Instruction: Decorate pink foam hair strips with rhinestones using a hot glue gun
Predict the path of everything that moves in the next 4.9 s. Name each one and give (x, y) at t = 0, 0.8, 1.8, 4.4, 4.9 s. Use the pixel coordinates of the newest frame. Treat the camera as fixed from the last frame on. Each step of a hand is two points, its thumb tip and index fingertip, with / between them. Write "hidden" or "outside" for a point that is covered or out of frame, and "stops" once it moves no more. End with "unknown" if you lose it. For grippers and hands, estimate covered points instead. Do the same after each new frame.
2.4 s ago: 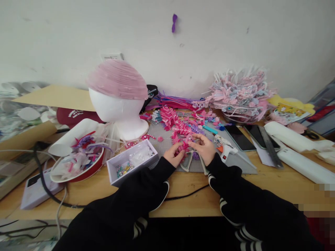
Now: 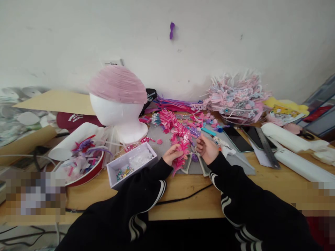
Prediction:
pink foam hair strip: (181, 153) (184, 156) (190, 162) (180, 153) (181, 150)
left hand: (185, 152)/(180, 150) (187, 154)/(183, 151) (185, 150)/(179, 149) (184, 146)/(178, 150) (184, 144)/(180, 149)
right hand: (200, 133)/(201, 140) (185, 148)/(186, 149) (183, 153)/(185, 154) unknown

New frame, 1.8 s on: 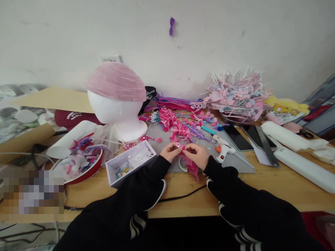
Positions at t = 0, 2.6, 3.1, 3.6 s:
pink foam hair strip: (189, 160) (179, 152) (181, 148) (181, 146)
left hand: (184, 148)/(179, 148) (183, 145)/(177, 148) (184, 143)/(180, 147) (181, 142)/(184, 141)

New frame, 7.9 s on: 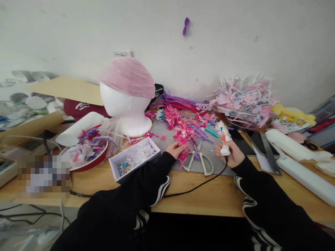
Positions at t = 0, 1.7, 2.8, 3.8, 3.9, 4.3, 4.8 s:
white hot glue gun: hidden (207, 146) (225, 149) stops

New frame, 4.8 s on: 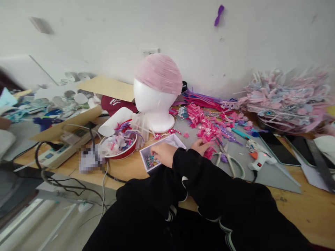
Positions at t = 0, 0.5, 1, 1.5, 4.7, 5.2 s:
left hand: (212, 142)/(207, 145) (219, 145)/(211, 149) stops
right hand: (155, 158)/(152, 158) (155, 173)/(153, 160) (154, 173)/(155, 165) (154, 174)/(150, 159) (152, 161)/(149, 160) (151, 161)/(149, 158)

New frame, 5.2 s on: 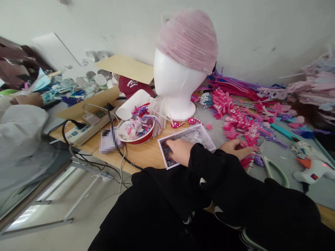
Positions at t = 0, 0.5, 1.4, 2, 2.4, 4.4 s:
right hand: (169, 152)/(167, 148) (168, 152)/(164, 148) (166, 148)/(165, 150) (170, 149)/(166, 150) (168, 150)/(164, 152) (245, 135)/(239, 132)

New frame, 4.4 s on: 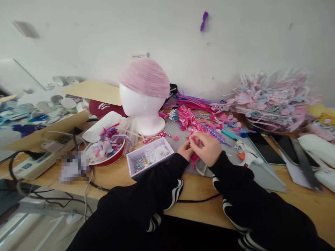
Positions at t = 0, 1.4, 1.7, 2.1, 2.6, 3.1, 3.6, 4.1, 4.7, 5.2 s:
pink foam hair strip: hidden (197, 151) (197, 151) (197, 152) (197, 152) (197, 151) (197, 151) (197, 150) (200, 154) (204, 155)
right hand: (191, 141)/(188, 139) (203, 144)/(202, 144) (203, 144)/(202, 145) (202, 144)/(203, 145) (202, 144)/(202, 146) (202, 144)/(201, 145) (202, 144)/(202, 145) (202, 142)/(203, 142) (199, 146)/(200, 148) (199, 146)/(200, 147)

